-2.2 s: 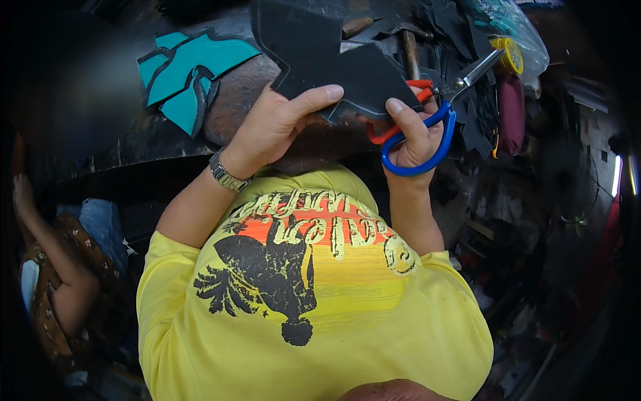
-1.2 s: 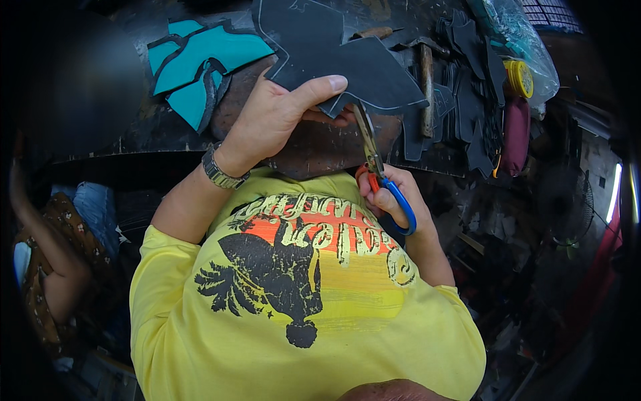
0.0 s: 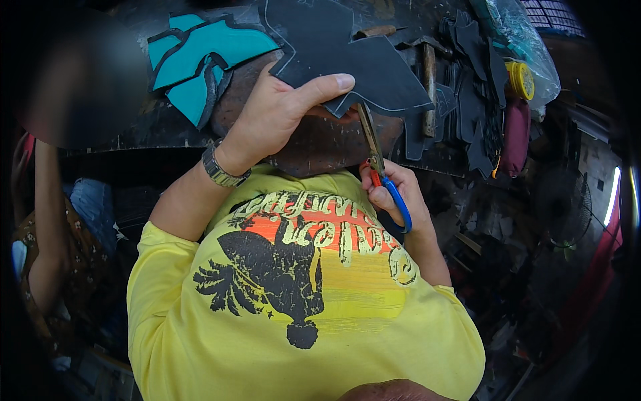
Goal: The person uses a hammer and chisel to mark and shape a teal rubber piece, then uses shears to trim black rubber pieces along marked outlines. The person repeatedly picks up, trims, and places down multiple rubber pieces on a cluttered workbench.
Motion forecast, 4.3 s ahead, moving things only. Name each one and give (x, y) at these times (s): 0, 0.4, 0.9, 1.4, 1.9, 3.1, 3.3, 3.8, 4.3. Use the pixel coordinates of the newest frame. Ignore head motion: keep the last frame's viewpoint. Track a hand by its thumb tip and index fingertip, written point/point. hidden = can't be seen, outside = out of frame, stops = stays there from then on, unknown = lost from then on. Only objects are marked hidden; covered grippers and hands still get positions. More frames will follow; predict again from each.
shears with red and blue handles: (377, 164) (375, 164) (372, 164) (370, 166) (366, 165) (422, 132) (394, 128) (336, 122) (261, 148)
black and teal rubber piece: (347, 58) (346, 58) (344, 60) (341, 62) (338, 63) outside outside outside outside
left hand: (343, 82)/(353, 80) (341, 83)/(353, 77) (343, 89)/(351, 79) (338, 87)/(345, 80) (335, 87)/(343, 79) outside (332, 12)/outside (206, 87)/(209, 30) (197, 89)/(210, 43)
right hand: (361, 195)/(368, 188) (359, 194)/(368, 193) (355, 193)/(366, 191) (354, 192)/(365, 190) (351, 195)/(363, 191) (397, 154)/(393, 148) (375, 157)/(373, 149) (336, 149)/(326, 170) (260, 172)/(281, 190)

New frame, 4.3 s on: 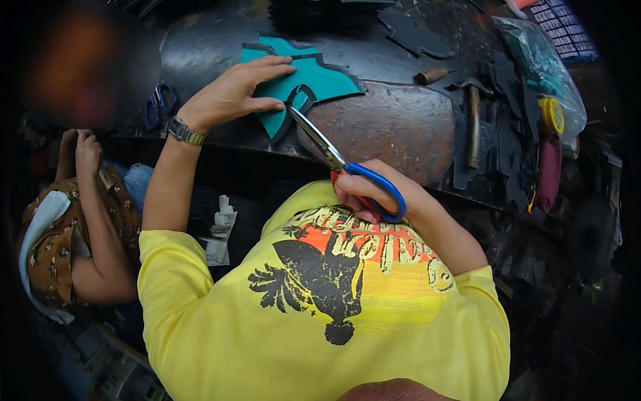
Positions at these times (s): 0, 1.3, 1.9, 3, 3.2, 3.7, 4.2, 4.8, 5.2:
shears with red and blue handles: (337, 162) (435, 170) (432, 174) (430, 175) (428, 175) (425, 177) stops
black and teal rubber piece: (306, 76) (413, 82) (415, 84) (415, 81) (413, 80) (408, 81) (404, 81) stops
left hand: (278, 105)/(293, 66) (410, 99)/(417, 93) (411, 104)/(413, 97) (412, 103)/(415, 96) (411, 103)/(414, 96) (404, 103)/(408, 96) (402, 102)/(405, 99) stops
right hand: (335, 180)/(347, 202) (435, 189)/(413, 196) (429, 191)/(415, 201) (418, 196)/(414, 201) (423, 195)/(412, 204) (416, 198)/(416, 206) (413, 203)/(414, 208) stops

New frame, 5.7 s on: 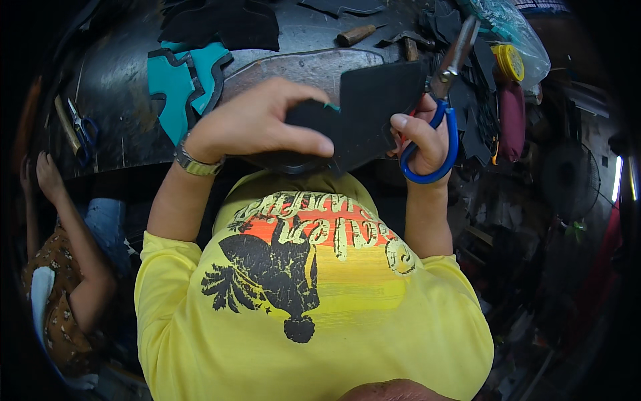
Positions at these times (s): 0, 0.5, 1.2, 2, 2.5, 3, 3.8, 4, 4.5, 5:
shears with red and blue handles: (442, 85) (439, 98) (374, 164) (373, 155) (373, 155) (370, 156) stops
black and teal rubber piece: (353, 122) (343, 81) (311, 66) (309, 61) stops
left hand: (324, 145)/(331, 121) (339, 110)/(347, 93) (298, 92)/(313, 87) (295, 83)/(314, 85) (301, 96)/(318, 82) (295, 93)/(316, 83) (302, 91)/(312, 89) (304, 89)/(312, 89) (301, 94)/(308, 83) (298, 95)/(316, 84)
right hand: (401, 115)/(393, 102) (391, 112)/(384, 104) (366, 197)/(368, 186) (368, 187)/(365, 176) (362, 187)/(370, 180) (362, 192)/(367, 179) (360, 193)/(368, 179) (358, 189)/(366, 178) (355, 186)/(367, 178) (360, 196)/(365, 181)

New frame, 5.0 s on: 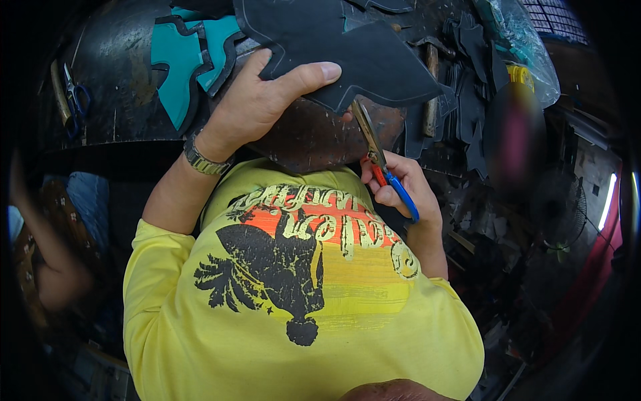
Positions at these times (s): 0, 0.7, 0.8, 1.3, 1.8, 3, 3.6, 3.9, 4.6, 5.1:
shears with red and blue handles: (378, 158) (373, 158) (373, 158) (371, 158) (371, 158) (422, 113) (386, 102) (371, 117) (390, 118) (384, 99)
black and teal rubber piece: (338, 48) (333, 49) (333, 48) (334, 48) (332, 46) outside stops
teal rubber piece with black border: (177, 67) (177, 67) (177, 67) (177, 67) (177, 67) (177, 67) (168, 47) (152, 46) (129, 25) (322, 149)
left hand: (320, 85)/(339, 76) (313, 94)/(335, 76) (314, 89)/(335, 76) (315, 91)/(336, 76) (319, 78)/(329, 71) (324, 63)/(327, 34) (173, 92)/(179, 61) (133, 52)/(134, 27) (118, 41)/(117, 32) (275, 64)/(276, 49)
right hand: (367, 198)/(370, 181) (362, 193)/(372, 187) (361, 194)/(371, 187) (359, 195)/(368, 184) (355, 195)/(370, 184) (407, 124)/(387, 133) (372, 121)/(362, 136) (342, 150)/(353, 141) (360, 153)/(358, 125) (348, 129)/(362, 114)

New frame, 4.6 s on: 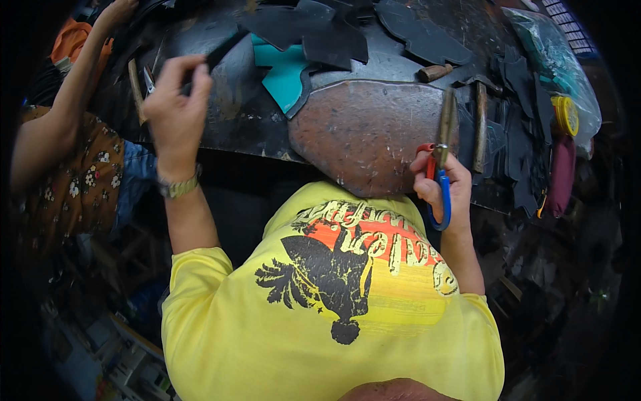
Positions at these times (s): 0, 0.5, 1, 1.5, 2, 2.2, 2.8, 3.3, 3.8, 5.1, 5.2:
shears with red and blue handles: (440, 155) (436, 139) (429, 142) (581, 193) (556, 160) (550, 145) (505, 127) (479, 126) (476, 121) (430, 186) (427, 183)
teal rubber piece with black border: (218, 55) (382, 179) (403, 133) (421, 152) (264, 58) (324, 43) (320, 49) stops
teal rubber piece with black border: (284, 73) (284, 73) (284, 73) (284, 73) (284, 73) (283, 75) (280, 79) (271, 55) (266, 63) (281, 96) (281, 96)
black rubber piece with marked outline: hidden (375, 132) (383, 168) (539, 159) (502, 139) (482, 130) (435, 142) (410, 152) (409, 148) (390, 95) (388, 94)
left hand: (208, 66)/(206, 58) (345, 104)/(346, 91) (366, 143)/(368, 134) (398, 148)/(405, 109) (290, 62)/(265, 39) (315, 53)/(328, 31) (255, 109)/(272, 82) (254, 60)/(255, 46) (276, 29)/(272, 24) (393, 114)/(401, 107) (391, 115)/(400, 108)
right hand: (412, 185)/(414, 160) (405, 164)/(417, 151) (402, 171)/(410, 151) (552, 193)/(556, 158) (526, 169)/(522, 136) (512, 159)/(506, 126) (469, 158)/(458, 130) (445, 156)/(437, 136) (444, 149)/(437, 133) (423, 210)/(412, 207) (420, 207)/(409, 206)

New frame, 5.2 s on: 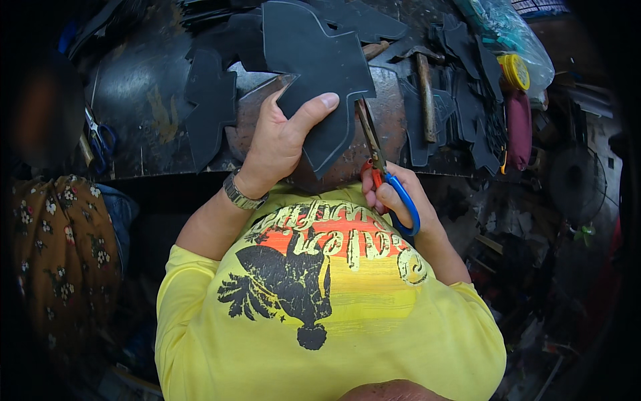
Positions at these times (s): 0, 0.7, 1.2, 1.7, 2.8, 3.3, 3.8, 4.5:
shears with red and blue handles: (379, 162) (373, 166) (371, 167) (369, 162) (372, 167) (372, 167) (443, 101) (444, 120)
black rubber piece with marked outline: (322, 79) (318, 81) (316, 82) (315, 74) (317, 71) (313, 69) (354, 165) (341, 97)
left hand: (327, 99)/(337, 91) (331, 102)/(337, 97) (331, 104)/(336, 96) (324, 99)/(330, 92) (319, 97)/(328, 91) (315, 93)/(326, 89) (320, 189)/(321, 173) (330, 114)/(341, 111)
right hand: (376, 187)/(366, 190) (366, 190)/(365, 195) (362, 192)/(362, 195) (367, 188)/(364, 196) (360, 197)/(368, 195) (357, 201)/(369, 194) (419, 130)/(403, 123) (397, 145)/(396, 132)

